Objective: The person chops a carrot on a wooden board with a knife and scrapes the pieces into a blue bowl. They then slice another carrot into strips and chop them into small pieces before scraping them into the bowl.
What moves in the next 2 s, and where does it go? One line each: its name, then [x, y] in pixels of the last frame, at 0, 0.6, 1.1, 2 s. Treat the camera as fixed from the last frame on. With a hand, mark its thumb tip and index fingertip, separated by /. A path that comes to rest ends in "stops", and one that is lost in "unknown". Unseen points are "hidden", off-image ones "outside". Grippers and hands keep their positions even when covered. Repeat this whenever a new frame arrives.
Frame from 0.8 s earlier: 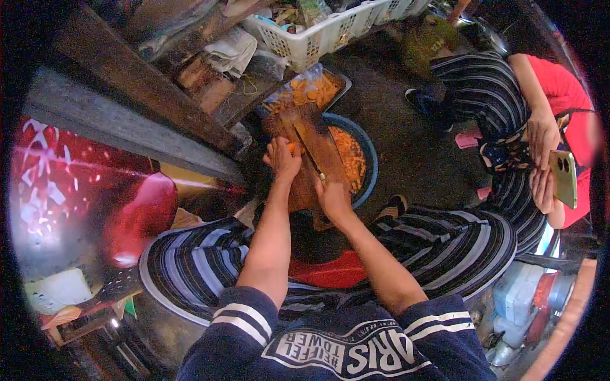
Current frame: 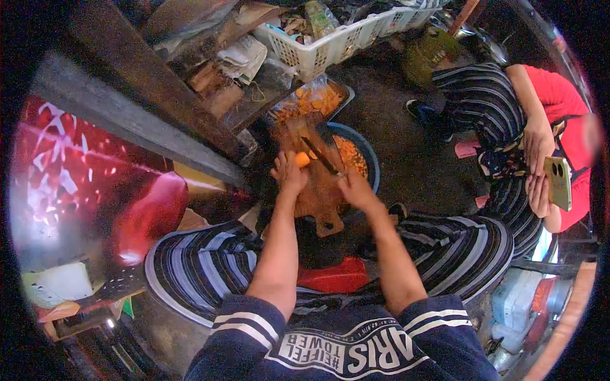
kitchen knife: [322, 158] [342, 132] [325, 141] [313, 171]
left hand: [304, 169]/[292, 154] [300, 164]/[293, 154] [304, 165]/[294, 151] [298, 155]/[295, 155]
right hand: [339, 178]/[345, 174] [361, 142]/[361, 138] [335, 158]/[341, 153] [323, 198]/[333, 198]

